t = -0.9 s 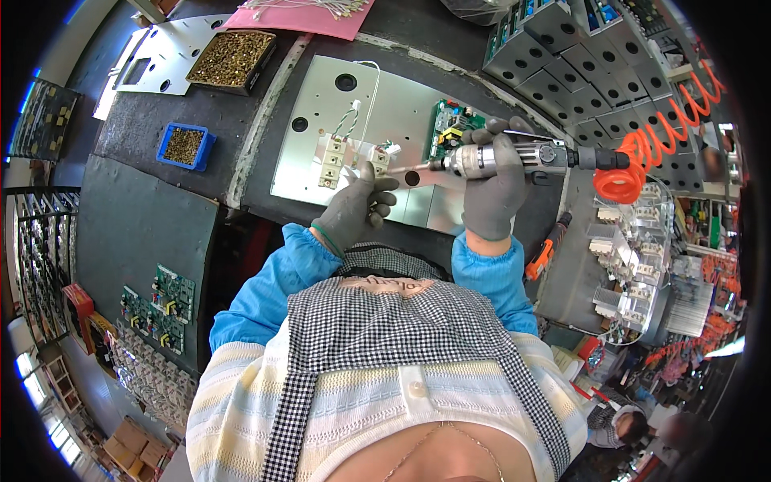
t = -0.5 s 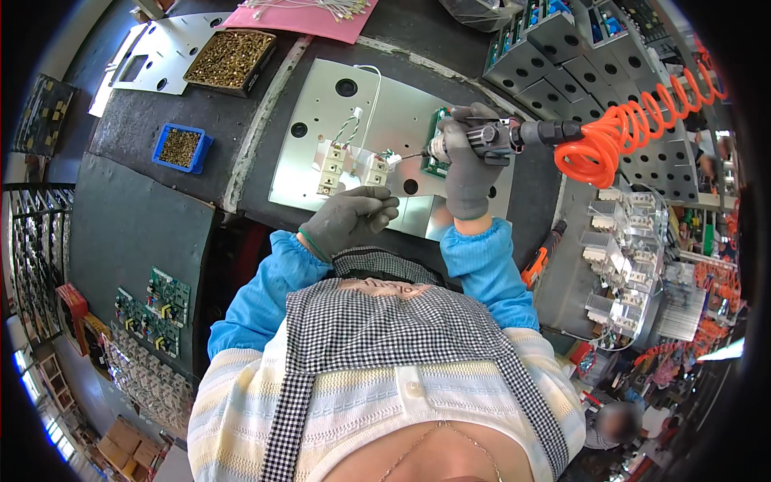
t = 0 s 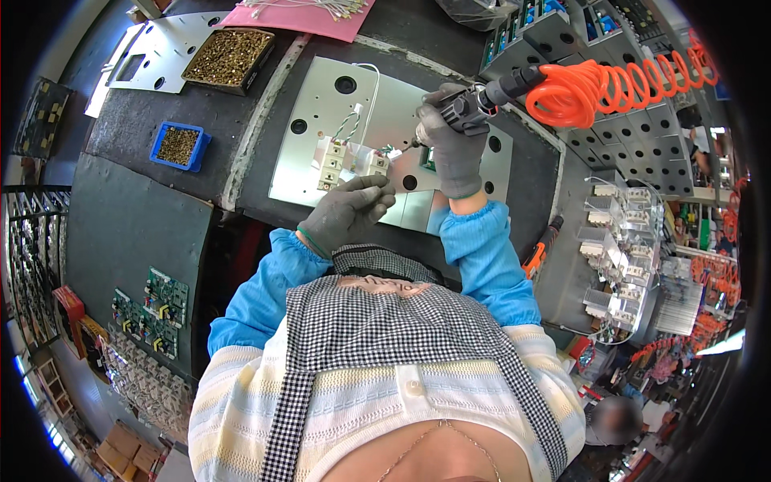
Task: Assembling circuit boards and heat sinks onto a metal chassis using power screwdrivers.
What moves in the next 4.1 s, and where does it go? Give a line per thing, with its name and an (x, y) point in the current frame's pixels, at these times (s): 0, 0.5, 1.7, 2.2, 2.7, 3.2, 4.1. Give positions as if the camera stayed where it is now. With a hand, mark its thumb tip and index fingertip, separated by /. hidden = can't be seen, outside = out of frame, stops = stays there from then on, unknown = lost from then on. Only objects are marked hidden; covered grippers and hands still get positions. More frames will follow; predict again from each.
pneumatic screwdriver with orange coiled hose: (467, 110) (513, 126) (366, 149) (326, 157) (324, 162) (551, 136) (533, 191)
left hand: (371, 184)/(384, 180) (344, 182)/(357, 174) (261, 181)/(272, 196) (277, 172)/(289, 189) (276, 174)/(287, 190) (206, 93)/(218, 91) (303, 137)/(277, 122)
right hand: (423, 111)/(439, 91) (471, 112)/(484, 89) (309, 167)/(325, 122) (280, 188)/(280, 146) (281, 193)/(278, 155) (475, 131)/(504, 78) (504, 174)/(506, 173)

